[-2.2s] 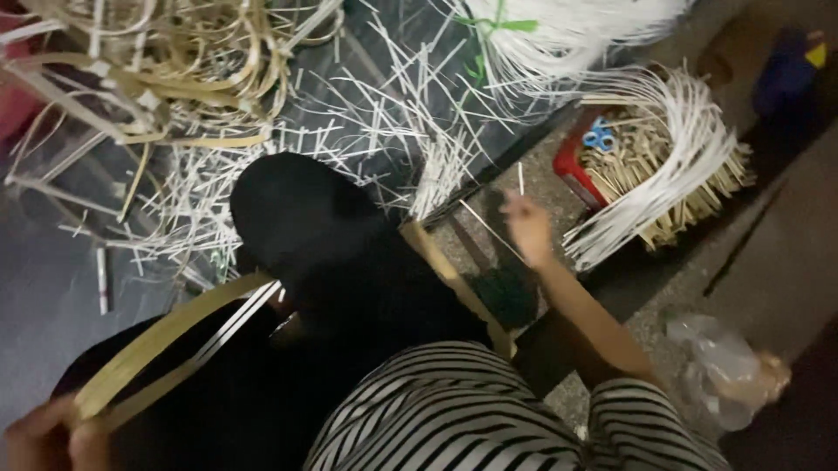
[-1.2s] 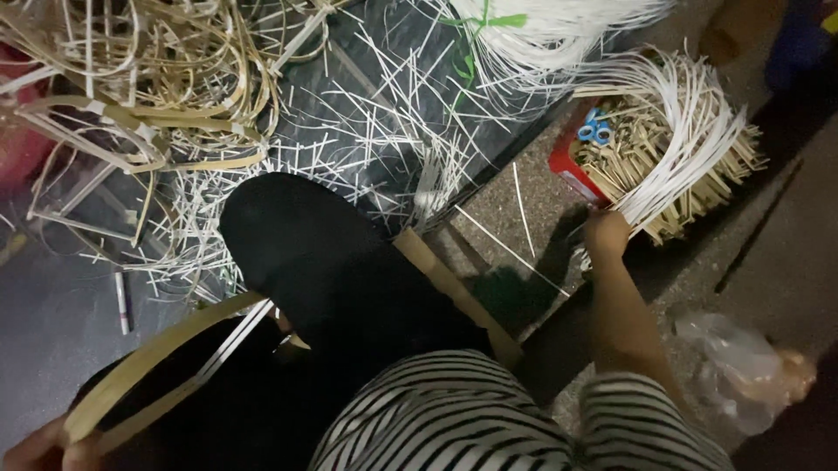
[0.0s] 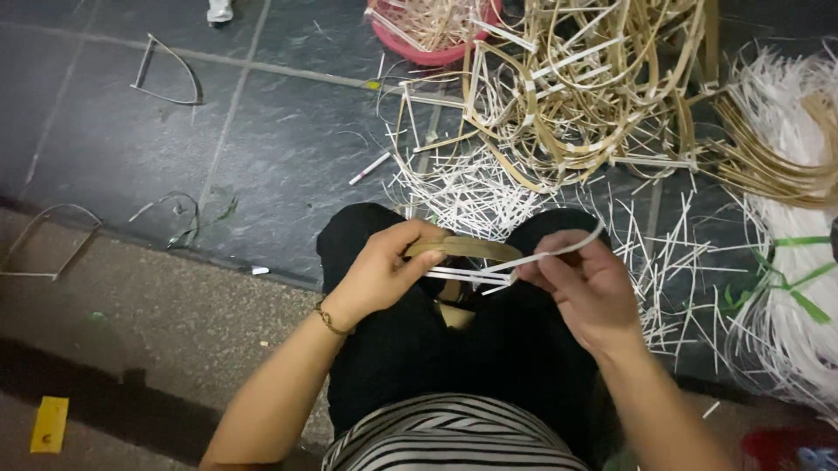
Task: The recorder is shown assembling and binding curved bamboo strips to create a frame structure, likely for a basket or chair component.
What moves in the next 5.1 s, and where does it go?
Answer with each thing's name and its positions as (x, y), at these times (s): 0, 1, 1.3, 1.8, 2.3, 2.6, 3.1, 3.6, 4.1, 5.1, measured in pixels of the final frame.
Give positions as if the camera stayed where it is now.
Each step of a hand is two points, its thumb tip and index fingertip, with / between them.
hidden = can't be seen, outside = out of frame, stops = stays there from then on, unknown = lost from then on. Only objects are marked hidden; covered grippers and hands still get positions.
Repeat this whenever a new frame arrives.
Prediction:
curved bamboo frame: (466, 251) (468, 252) (464, 249) (454, 252) (453, 252) (454, 252) (447, 272) (473, 280) (462, 270) (458, 268)
white binding strip: (557, 253) (578, 268) (518, 349) (508, 336) (509, 339) (510, 339) (518, 284) (459, 264) (472, 351) (445, 276)
left hand: (440, 255)/(442, 235) (441, 258)/(443, 235) (435, 257)/(435, 230) (443, 263)/(442, 233) (440, 262)/(443, 233) (438, 262)/(442, 233) (443, 272)/(451, 253) (445, 288)/(454, 262) (447, 279)/(453, 261) (440, 281)/(450, 260)
right hand: (547, 262)/(547, 247) (552, 281)/(544, 277) (477, 293)/(475, 285) (459, 283)/(451, 280) (460, 287)/(449, 283) (462, 285)/(452, 283) (460, 266)/(464, 261) (463, 258)/(468, 266) (455, 317)/(457, 314) (459, 303)/(451, 305)

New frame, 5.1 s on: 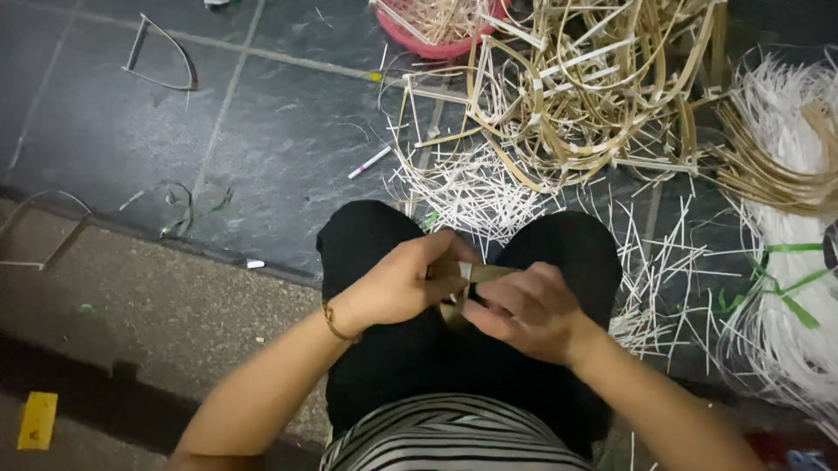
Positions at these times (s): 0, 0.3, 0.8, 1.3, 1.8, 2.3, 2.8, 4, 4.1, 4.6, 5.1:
curved bamboo frame: (479, 273) (478, 275) (482, 281) (482, 266) (490, 281) (486, 271) (480, 281) (462, 280) (479, 281) (455, 270) (456, 271)
white binding strip: (466, 281) (507, 365) (550, 261) (471, 271) (556, 283) (473, 276) (526, 336) (510, 338) (434, 228) (467, 277) (455, 320)
left hand: (460, 286)/(471, 265) (461, 289)/(471, 266) (461, 298)/(470, 265) (463, 278)/(477, 259) (470, 297)/(477, 271) (468, 280)/(480, 263) (473, 296)/(492, 274) (461, 299)/(464, 276) (454, 297)/(452, 270) (450, 280)/(455, 263) (456, 282)/(466, 265)
right hand: (479, 309)/(473, 311) (476, 329)/(479, 319) (469, 247)/(468, 253) (491, 306)/(490, 300) (475, 234)/(483, 241) (493, 308)/(482, 301) (493, 299)/(497, 292) (451, 257)/(454, 253) (433, 236)/(444, 241) (467, 305)/(447, 294) (454, 313)/(447, 307)

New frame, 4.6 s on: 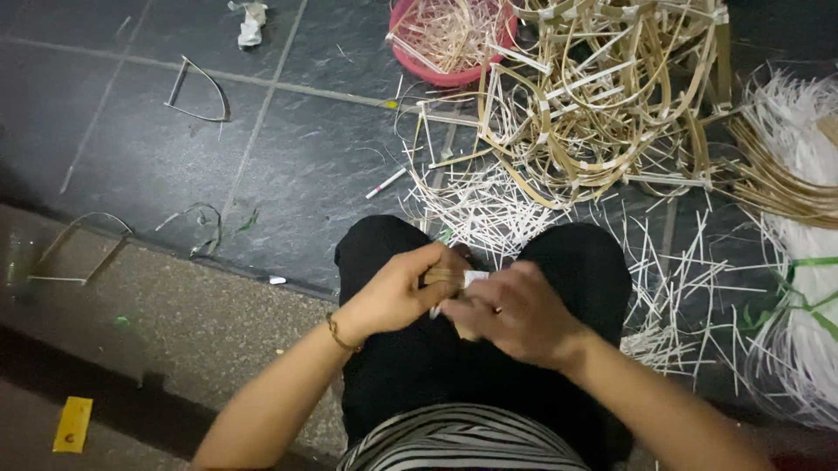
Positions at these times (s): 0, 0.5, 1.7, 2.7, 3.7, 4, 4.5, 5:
curved bamboo frame: (458, 279) (458, 279) (484, 284) (465, 289) (471, 290) (467, 281) (488, 293) (471, 240)
white binding strip: (469, 285) (458, 328) (479, 327) (499, 265) (487, 263) (460, 254) (500, 382) (613, 251)
left hand: (453, 288)/(458, 272) (459, 290)/(469, 274) (467, 298)/(473, 283) (488, 312)/(463, 278) (491, 306)/(463, 271) (482, 280)/(458, 257) (464, 268)/(461, 252) (478, 302)/(466, 274)
right hand: (470, 312)/(449, 302) (458, 321)/(449, 314) (481, 324)/(469, 318) (482, 268)/(476, 251) (478, 277)/(475, 263) (495, 305)/(490, 289) (534, 322)/(524, 312) (507, 253)/(499, 238)

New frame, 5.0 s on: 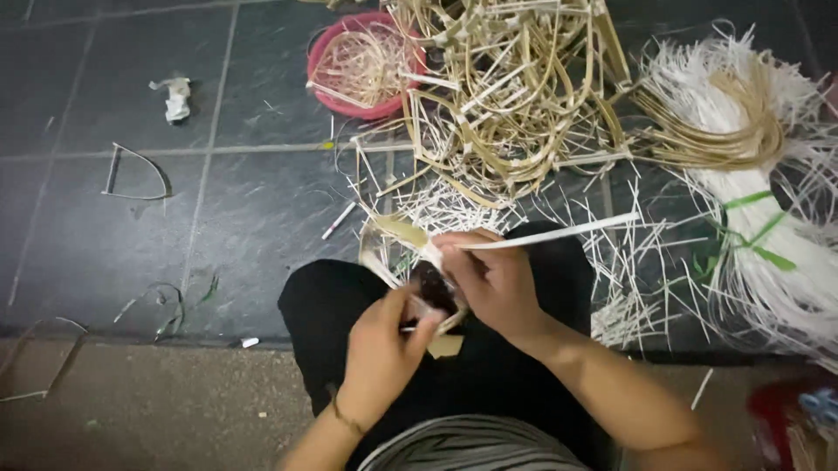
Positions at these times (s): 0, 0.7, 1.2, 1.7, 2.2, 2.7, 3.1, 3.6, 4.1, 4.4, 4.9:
curved bamboo frame: (409, 255) (427, 303) (407, 270) (496, 292) (497, 300) (497, 292) (492, 284) (484, 271) (467, 264) (464, 261) (498, 269)
white binding strip: (537, 238) (486, 251) (345, 212) (396, 269) (416, 253) (412, 289) (410, 285) (414, 285) (423, 279) (421, 279) (431, 281)
left hand: (428, 313)/(410, 289) (425, 319)/(427, 286) (337, 248)/(344, 218) (397, 273)/(400, 263) (394, 285)/(400, 274) (406, 286)/(413, 278) (409, 289)/(416, 279) (415, 288)/(420, 285) (419, 288)/(425, 282) (422, 287)/(428, 282) (429, 289)/(436, 279)
right hand: (444, 260)/(434, 248) (474, 291)/(465, 309) (516, 242)/(505, 225) (404, 270)/(390, 252) (449, 266)/(438, 266) (422, 306)/(412, 291) (420, 301)/(405, 288) (428, 300)/(415, 288) (436, 282)/(423, 260) (428, 280)/(415, 265) (439, 286)/(439, 277)

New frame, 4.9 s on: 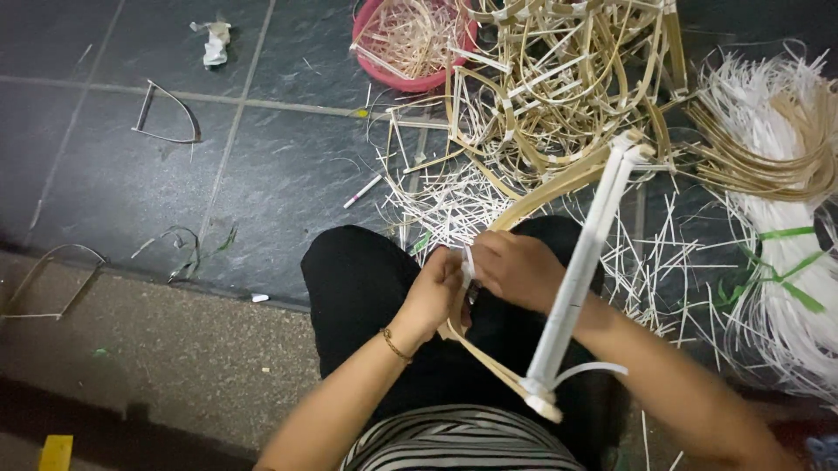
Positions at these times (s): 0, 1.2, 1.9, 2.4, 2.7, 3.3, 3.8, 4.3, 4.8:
curved bamboo frame: (537, 262) (555, 292) (562, 283) (529, 275) (490, 258) (407, 249) (375, 167) (432, 220) (447, 247)
white binding strip: (467, 264) (480, 265) (475, 253) (473, 262) (469, 266) (468, 273) (354, 245) (373, 247) (403, 241)
left hand: (461, 272)/(468, 263) (463, 257)/(473, 267) (463, 259)/(470, 267) (461, 260)/(471, 264) (465, 263)/(476, 266) (462, 270)/(472, 281) (359, 243)/(360, 234) (385, 255)/(371, 250) (398, 242)/(407, 232)
right hand: (475, 270)/(477, 262) (474, 281)/(475, 269) (470, 269)/(471, 256) (475, 281)/(467, 265) (478, 296)/(470, 269) (497, 265)/(499, 256) (644, 353)/(643, 349) (688, 462)/outside (616, 406)/(618, 409)

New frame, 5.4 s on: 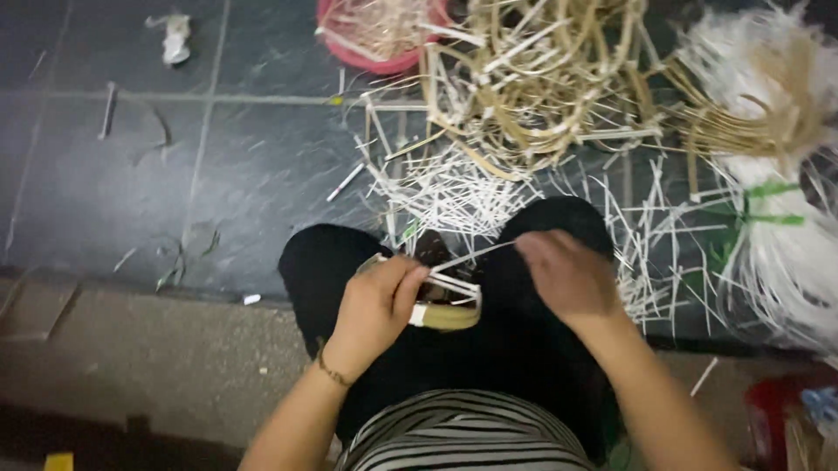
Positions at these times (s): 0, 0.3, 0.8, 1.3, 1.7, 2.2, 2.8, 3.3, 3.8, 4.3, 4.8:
curved bamboo frame: (439, 301) (437, 269) (428, 251) (426, 254) (423, 257) (428, 263) (422, 257) (422, 259) (412, 265) (432, 270) (423, 277)
white binding strip: (418, 314) (398, 269) hidden hidden hidden (376, 259) (376, 257) (377, 263) hidden hidden hidden
white binding strip: (482, 253) (531, 229) (472, 212) (520, 194) (506, 271) (547, 255) (518, 233) (450, 346) (456, 335) (393, 213) (405, 303)
left hand: (424, 272)/(421, 274) (399, 231)/(393, 218) (400, 233)/(374, 167) (380, 249)/(383, 202) (400, 260)/(394, 265) (402, 275)/(400, 274) (402, 266)/(403, 265) (408, 275)/(408, 255) (408, 272)/(415, 251) (412, 284)/(415, 261) (398, 297)/(400, 298)
right hand: (527, 250)/(521, 242) (530, 242)/(521, 239) (468, 218)/(460, 212) (502, 206)/(496, 202) (432, 291)/(441, 287) (456, 231)/(464, 227) (447, 248)/(453, 245) (422, 287)/(420, 282) (428, 269)/(427, 264) (415, 261)/(419, 268) (451, 274)/(452, 274)

